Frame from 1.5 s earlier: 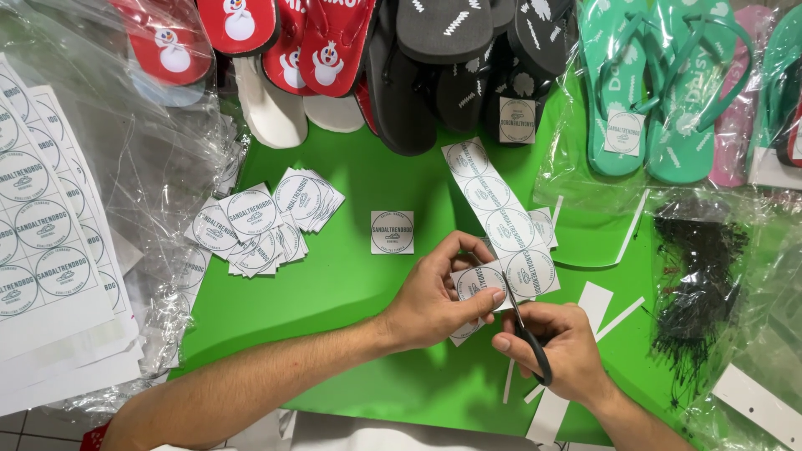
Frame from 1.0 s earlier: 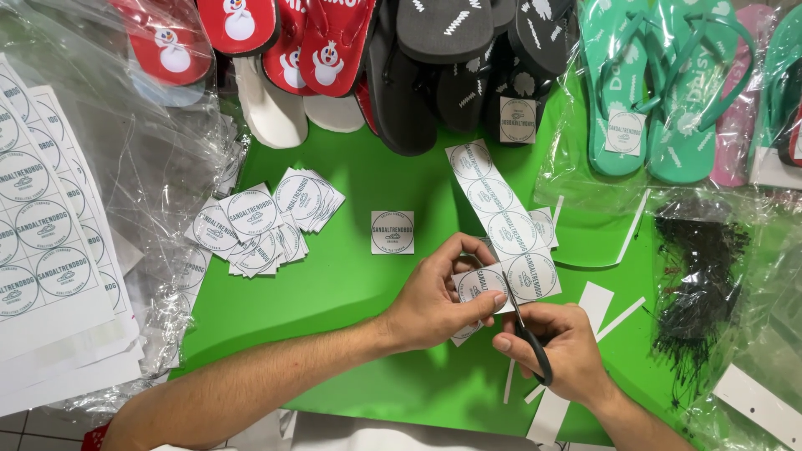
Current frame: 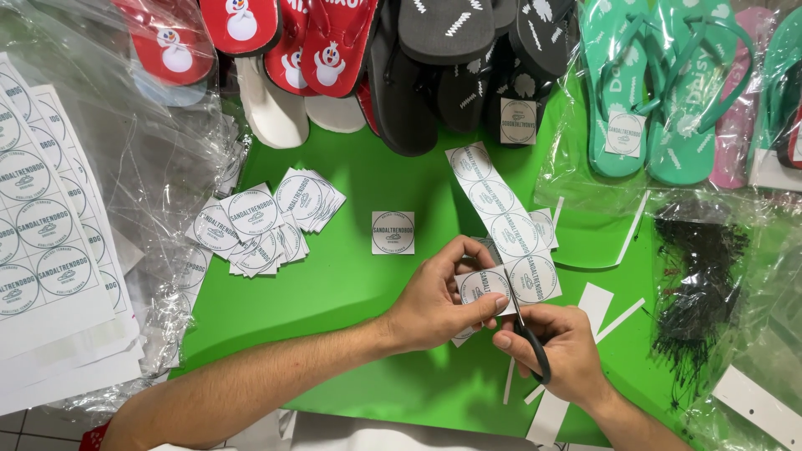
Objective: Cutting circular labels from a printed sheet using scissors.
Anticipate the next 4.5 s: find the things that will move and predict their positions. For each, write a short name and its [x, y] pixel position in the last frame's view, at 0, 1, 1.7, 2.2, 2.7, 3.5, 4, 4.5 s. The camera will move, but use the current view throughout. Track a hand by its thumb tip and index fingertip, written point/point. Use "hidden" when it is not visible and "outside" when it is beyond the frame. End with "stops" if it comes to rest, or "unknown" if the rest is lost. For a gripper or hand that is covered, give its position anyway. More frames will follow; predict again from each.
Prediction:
black-handled scissors: [521, 326] [522, 326] [520, 327] [529, 335] [610, 308] [612, 304] [595, 302] [580, 306]
strip of printed labels: [504, 222] [517, 226] [524, 228] [521, 228] [519, 228] [510, 248] [467, 271] [452, 281]
left hand: [503, 299]/[490, 271] [505, 305]/[493, 275] [498, 306]/[495, 254] [490, 309]/[517, 251] [493, 331]/[529, 281] [479, 340]/[466, 306] [502, 343]/[527, 287] [491, 300]/[484, 291]
right hand: [495, 337]/[504, 341] [495, 338]/[504, 345] [492, 341]/[503, 347] [496, 344]/[512, 348] [577, 302]/[580, 296] [560, 301]/[588, 267] [543, 306]/[566, 281] [531, 309]/[553, 284]

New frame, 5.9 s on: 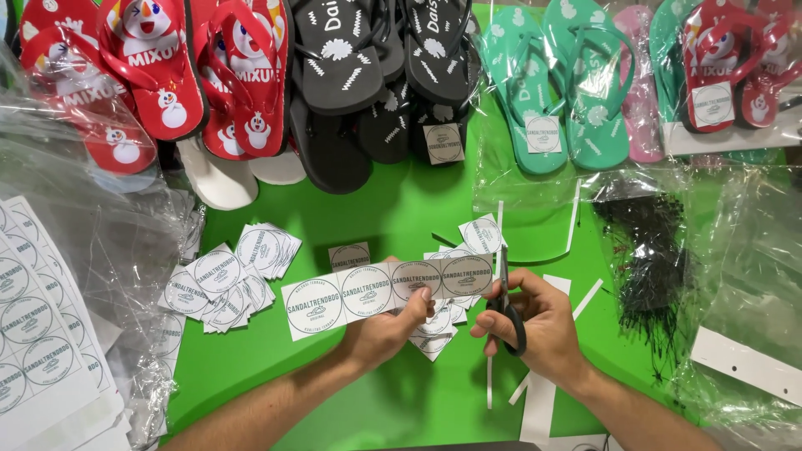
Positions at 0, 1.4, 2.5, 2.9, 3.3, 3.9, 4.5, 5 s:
black-handled scissors: [504, 301] [474, 333] stops
strip of printed labels: [390, 288] [372, 299] [393, 296] stops
left hand: [429, 291]/[429, 297] [432, 294]/[422, 285] stops
right hand: [480, 320]/[488, 300] [448, 352]/[450, 327] [440, 353]/[446, 322] [440, 348]/[447, 322] [441, 348]/[447, 323] [442, 350]/[451, 330] stops

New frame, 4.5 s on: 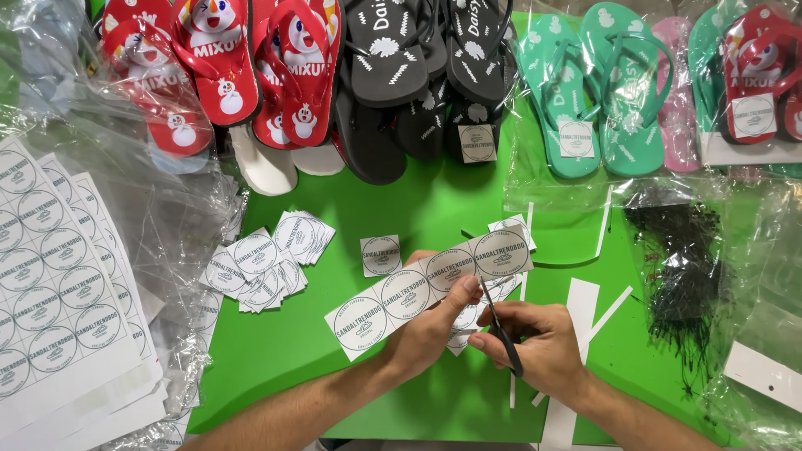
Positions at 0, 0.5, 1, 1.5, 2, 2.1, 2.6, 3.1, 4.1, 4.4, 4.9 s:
left hand: [473, 282]/[459, 270] [471, 281]/[457, 273] [474, 284]/[452, 267] [472, 286]/[449, 266] [476, 289]/[456, 269] [475, 289]/[456, 269] [476, 290]/[456, 270] [478, 292]/[455, 268] stops

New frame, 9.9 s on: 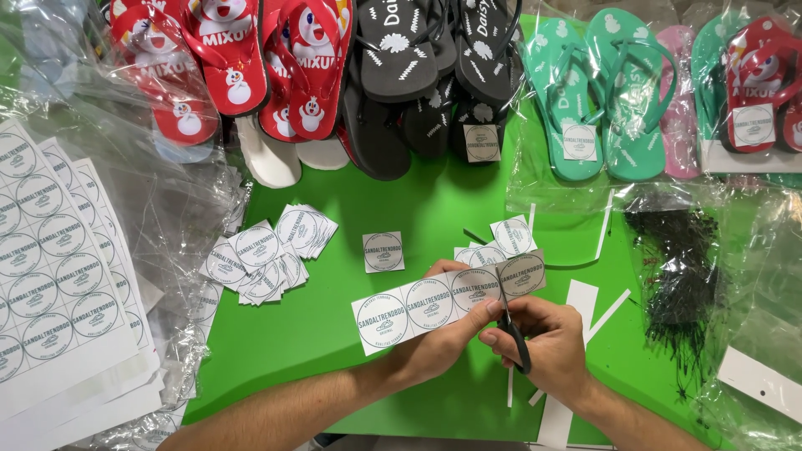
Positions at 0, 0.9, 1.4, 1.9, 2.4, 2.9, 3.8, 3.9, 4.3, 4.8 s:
black-handled scissors: [508, 321] [509, 321] [510, 319] [510, 318] [509, 317] [548, 304] [597, 280] [598, 278] [597, 277] [583, 277]
strip of printed labels: [450, 297] [450, 297] [451, 297] [451, 296] [429, 301] [452, 303] [494, 262] [496, 262] [492, 264] [484, 269]
square cut label: hidden hidden [522, 271] [522, 271] [514, 258] [484, 221] [504, 218] [506, 220] [499, 217] hidden
left hand: [493, 306]/[472, 278] [493, 307]/[474, 279] [494, 307]/[472, 276] [491, 305]/[470, 273] [491, 306]/[472, 276] [510, 317]/[483, 301] [452, 258]/[490, 217] [453, 254]/[492, 220] [473, 221]/[482, 218] [461, 280]/[485, 245]
right hand: [485, 340]/[490, 316] [485, 340]/[495, 319] [488, 340]/[498, 318] [486, 336]/[494, 315] [486, 332]/[492, 313] [509, 308]/[526, 290] [544, 275]/[570, 262] [546, 274]/[572, 261] [545, 276]/[569, 263] [535, 278]/[558, 262]

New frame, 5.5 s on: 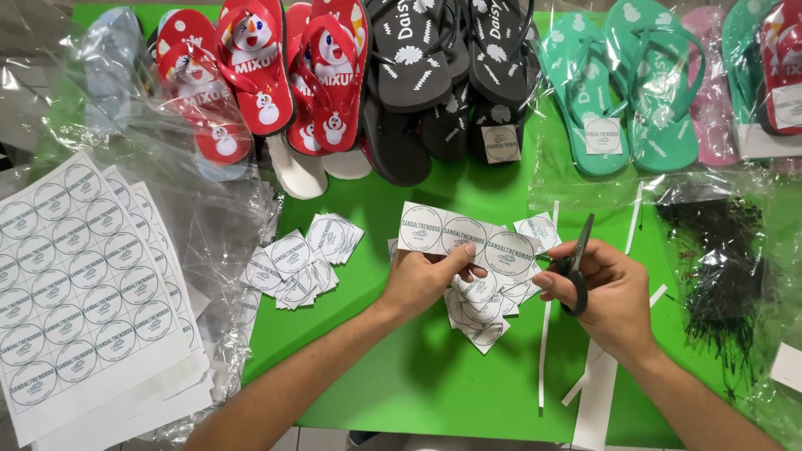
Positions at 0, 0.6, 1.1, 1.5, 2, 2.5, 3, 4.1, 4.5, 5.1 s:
black-handled scissors: [575, 268] [537, 260] [498, 290] [509, 286] stops
strip of printed labels: [466, 241] [437, 223] [450, 229] [459, 216] [467, 220] [471, 232] [466, 230] [461, 230] [465, 233] [465, 236]
left hand: [470, 250]/[475, 266] [448, 231]/[463, 246] [465, 237]/[478, 247] [477, 228]/[487, 246] [487, 235]/[497, 252] [489, 244]/[495, 260] [484, 240]/[489, 254] [479, 240]/[450, 223] [483, 243]/[452, 225] [484, 246]/[455, 227]
right hand: [536, 279]/[551, 253] [505, 275]/[510, 256] [476, 308]/[482, 291] [484, 299]/[491, 284] [488, 299]/[495, 283] [487, 303]/[489, 291] [485, 298]/[489, 288] [485, 296]/[491, 293] stops

